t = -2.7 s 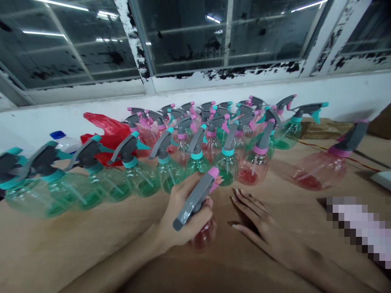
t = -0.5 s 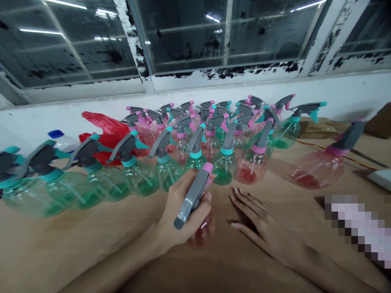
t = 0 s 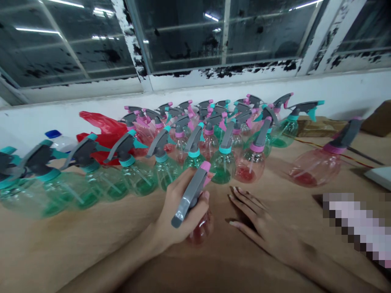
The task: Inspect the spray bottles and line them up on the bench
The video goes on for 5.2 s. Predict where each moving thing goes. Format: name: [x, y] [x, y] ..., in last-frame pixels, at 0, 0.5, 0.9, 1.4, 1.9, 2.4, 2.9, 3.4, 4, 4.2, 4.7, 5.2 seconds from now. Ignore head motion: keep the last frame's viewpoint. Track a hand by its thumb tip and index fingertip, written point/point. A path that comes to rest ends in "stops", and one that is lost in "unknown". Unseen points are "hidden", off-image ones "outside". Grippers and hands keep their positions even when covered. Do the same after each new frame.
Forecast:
pink spray bottle with grey trigger: [197, 211] [241, 206] [307, 182] [282, 156] [283, 153] [285, 156] stops
pink spray bottle with grey trigger: [321, 160] [321, 160] [321, 160] [321, 160] [321, 160] [317, 153] [350, 154] [256, 211] [191, 208] [189, 209] stops
left hand: [206, 194]/[210, 185] [254, 187]/[262, 181] [350, 182]/[328, 144] [257, 212]/[262, 201] [252, 206]/[257, 201] [256, 203]/[260, 201] [263, 208]/[268, 209] [254, 221]/[245, 180] [196, 195]/[204, 178] [193, 194]/[203, 180] [191, 196]/[194, 193] [190, 197]/[197, 193]
right hand: [235, 224]/[230, 197] [244, 243]/[241, 197] [301, 209]/[299, 179] [287, 169]/[294, 144] [298, 167]/[301, 145] [326, 152]/[335, 139] [357, 146]/[348, 143] [259, 220]/[258, 205] [202, 242]/[202, 199] [229, 245]/[218, 202] [233, 243]/[221, 204] [233, 239]/[222, 204]

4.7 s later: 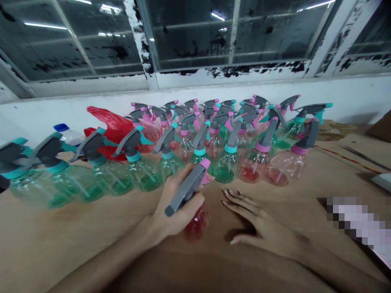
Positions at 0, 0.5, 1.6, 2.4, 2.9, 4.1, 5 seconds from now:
right hand: [236, 241]/[225, 202] [236, 237]/[225, 203] [236, 224]/[225, 203] stops

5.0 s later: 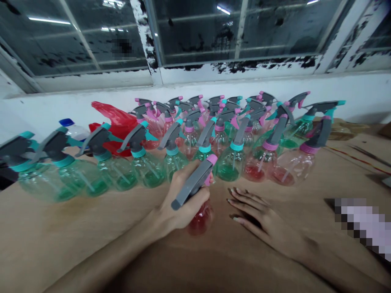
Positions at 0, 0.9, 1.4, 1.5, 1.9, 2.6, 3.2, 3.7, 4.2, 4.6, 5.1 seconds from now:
pink spray bottle with grey trigger: [199, 201] [199, 199] [200, 200] [199, 200] [199, 200] [199, 200] [199, 201] [199, 201] [198, 201] [198, 201] [209, 200]

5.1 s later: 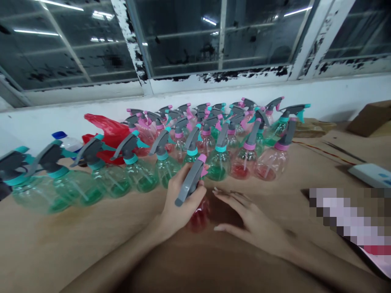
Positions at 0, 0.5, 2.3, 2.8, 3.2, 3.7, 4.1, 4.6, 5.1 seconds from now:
pink spray bottle with grey trigger: [196, 198] [258, 201] [308, 154] [308, 154] [308, 154] hidden hidden hidden hidden
green spray bottle with grey trigger: [28, 187] [28, 187] [28, 187] [28, 187] [28, 187] [28, 187] [35, 198] [2, 228] [94, 248]
left hand: [201, 183]/[206, 174] [274, 188]/[268, 176] unknown
right hand: [221, 229]/[214, 193] [247, 232]/[244, 195] [307, 189]/[313, 174] [270, 205]/[268, 187] [235, 216]/[230, 197] [189, 231]/[185, 227] [147, 250]/[142, 244] [147, 250]/[142, 244] [135, 264]/[135, 210]

